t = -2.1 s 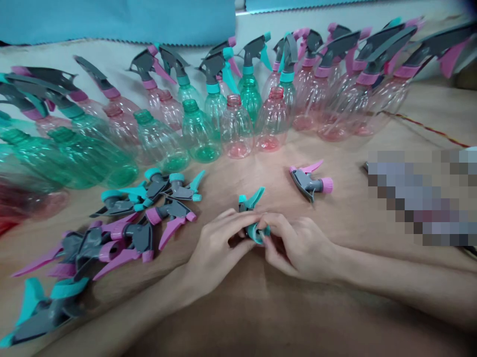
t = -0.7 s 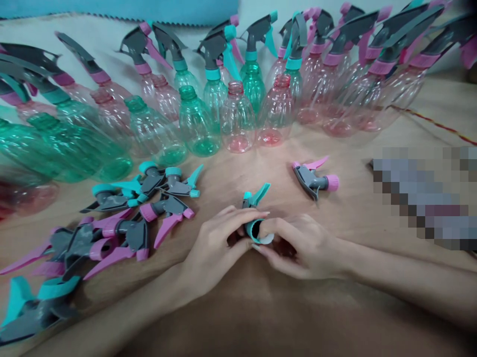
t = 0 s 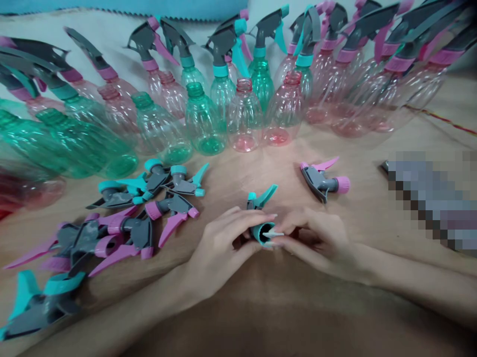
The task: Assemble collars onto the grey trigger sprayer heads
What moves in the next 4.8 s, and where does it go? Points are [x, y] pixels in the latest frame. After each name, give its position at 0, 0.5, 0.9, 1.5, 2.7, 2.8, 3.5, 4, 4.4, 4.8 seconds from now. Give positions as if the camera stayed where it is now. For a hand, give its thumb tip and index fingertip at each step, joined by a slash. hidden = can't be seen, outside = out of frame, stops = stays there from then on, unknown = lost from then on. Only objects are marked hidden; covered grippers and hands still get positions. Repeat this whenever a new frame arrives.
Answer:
grey sprayer head with teal trigger and collar: [259, 216] [266, 221] [263, 217] [258, 218] [252, 221] [254, 225] [270, 246] [411, 221] [384, 251] [398, 286]
left hand: [268, 239]/[274, 222] [272, 246]/[279, 231] [271, 240]/[277, 220] [270, 243]/[274, 223] [263, 242]/[269, 222] [263, 243]/[271, 224] [276, 265]/[278, 246] [271, 252]/[283, 239] [357, 292]/[384, 278] [403, 311]/[378, 283]
right hand: [277, 242]/[283, 239] [278, 247]/[271, 242] [281, 240]/[282, 239] [279, 240]/[272, 231] [276, 243]/[269, 232] [276, 245]/[269, 233] [265, 264]/[265, 236] [411, 243]/[404, 207] [378, 268]/[379, 244] [368, 281]/[365, 262]

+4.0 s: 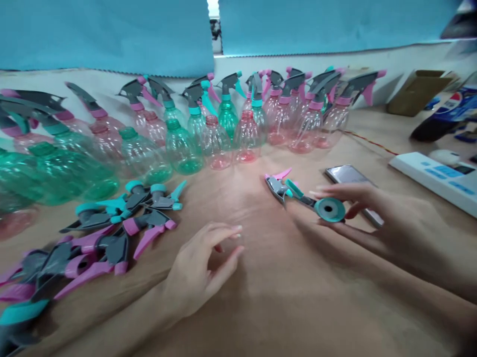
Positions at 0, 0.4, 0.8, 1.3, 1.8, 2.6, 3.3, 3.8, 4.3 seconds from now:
grey sprayer head with teal trigger and collar: [317, 204] [306, 229] [308, 249] [309, 214] [298, 204] stops
grey sprayer head with pink trigger and collar: [151, 221] [151, 221] [151, 221] [151, 221] [151, 221] [159, 258] [192, 244] [191, 249] [194, 251]
left hand: [235, 248]/[239, 232] [291, 263]/[304, 247] [319, 269]/[310, 257] [255, 254]/[269, 248] [151, 254]/[148, 238] [167, 261]/[154, 238] [210, 243]/[195, 225] [202, 244]/[191, 230] [203, 244]/[194, 232]
right hand: [326, 222]/[320, 198] [315, 248]/[311, 228] [307, 258]/[301, 242] [307, 231]/[297, 215] [244, 250]/[244, 246] [171, 263]/[163, 243] [197, 231]/[204, 243] [194, 253]/[192, 263] [193, 246]/[197, 250]

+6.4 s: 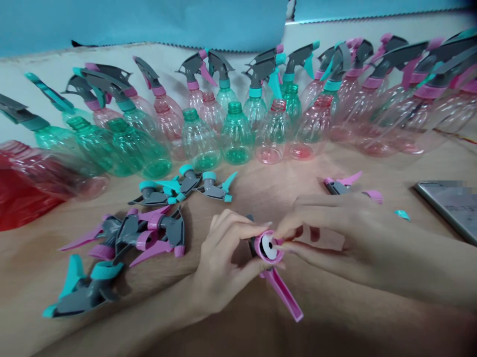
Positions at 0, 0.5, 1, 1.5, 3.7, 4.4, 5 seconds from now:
grey sprayer head with pink trigger and collar: [271, 258] [270, 256] [269, 257] [271, 255] [419, 206] [396, 212] [396, 212]
grey sprayer head with teal trigger and collar: [217, 189] [217, 189] [217, 189] [217, 189] [217, 189] [224, 185] [240, 207]
left hand: [283, 260]/[272, 234] [279, 254]/[268, 233] [281, 256]/[269, 232] [279, 253]/[274, 229] [374, 188]/[371, 182] [237, 175]/[220, 169] [252, 201]/[248, 184]
right hand: [289, 245]/[279, 252] [288, 246]/[278, 253] [286, 243]/[290, 253] [293, 246]/[287, 262] [424, 173]/[396, 150] [338, 218]/[334, 210] [342, 203]/[333, 197]

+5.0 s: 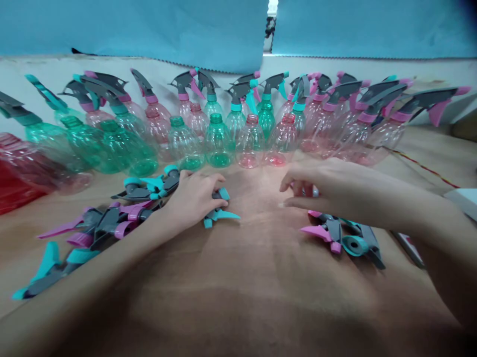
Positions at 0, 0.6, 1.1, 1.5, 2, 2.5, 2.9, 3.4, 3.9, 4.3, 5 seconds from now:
grey sprayer head with teal trigger and collar: [217, 206] [252, 219] [247, 221] [246, 220] [245, 219] [245, 221] [243, 220] [244, 219] [246, 218] [242, 212] [243, 217]
left hand: [227, 200]/[225, 186] [255, 220]/[257, 203] [250, 218]/[255, 205] [246, 216]/[252, 207] [241, 214]/[248, 207] [244, 215]/[249, 210] [241, 214]/[248, 207] [243, 215]/[249, 200] [248, 216]/[252, 201] [246, 211]/[247, 192] [244, 214]/[253, 196]
right hand: [291, 200]/[287, 196] [270, 213]/[269, 205] [258, 215]/[263, 206] [262, 224]/[265, 210] [258, 222]/[259, 211] [258, 223]/[259, 214] [257, 217]/[259, 213] [249, 218]/[264, 208] [250, 207]/[261, 203] [254, 208]/[250, 211] [252, 211]/[247, 212]

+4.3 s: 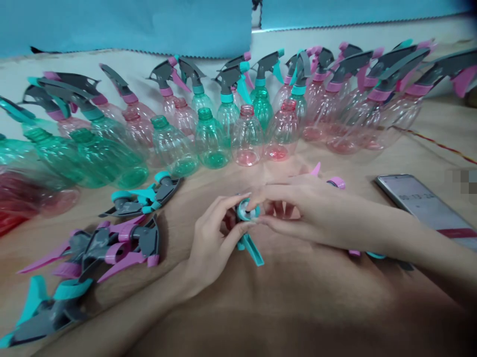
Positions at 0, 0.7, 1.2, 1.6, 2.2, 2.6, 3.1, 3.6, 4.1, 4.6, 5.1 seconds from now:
grey sprayer head with teal trigger and collar: [247, 221] [248, 225] [251, 226] [248, 224] [236, 219] [240, 222] [244, 227] [244, 229] [247, 231] [249, 235] [245, 228]
left hand: [251, 220]/[250, 198] [249, 223]/[257, 202] [252, 225]/[259, 211] [253, 224]/[252, 202] [240, 217]/[236, 195] [241, 218]/[240, 198] [247, 224]/[246, 206] [247, 225]/[245, 214] [248, 225]/[249, 219] [247, 225]/[254, 221] [249, 222]/[252, 204]
right hand: [261, 220]/[255, 222] [258, 224]/[253, 222] [257, 230]/[257, 218] [259, 222]/[262, 226] [248, 238]/[231, 230] [256, 220]/[239, 217] [254, 222]/[253, 220] [255, 226]/[246, 221] [265, 225]/[246, 225] [269, 235]/[259, 240] [248, 230]/[277, 234]

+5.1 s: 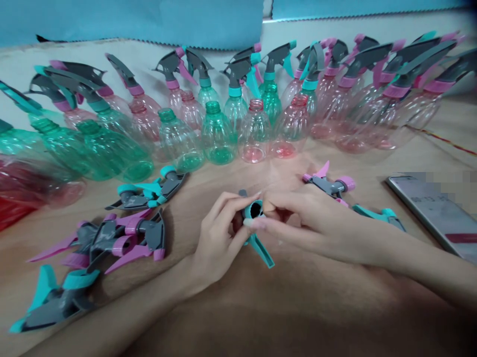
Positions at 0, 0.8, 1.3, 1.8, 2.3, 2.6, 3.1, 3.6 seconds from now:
right hand: [258, 226]/[287, 232] [270, 224]/[286, 223] [275, 210]/[286, 215] [281, 215]/[291, 223] [281, 219]/[286, 223] [281, 218]/[285, 219] [276, 221]/[274, 218] [275, 217]/[286, 228]

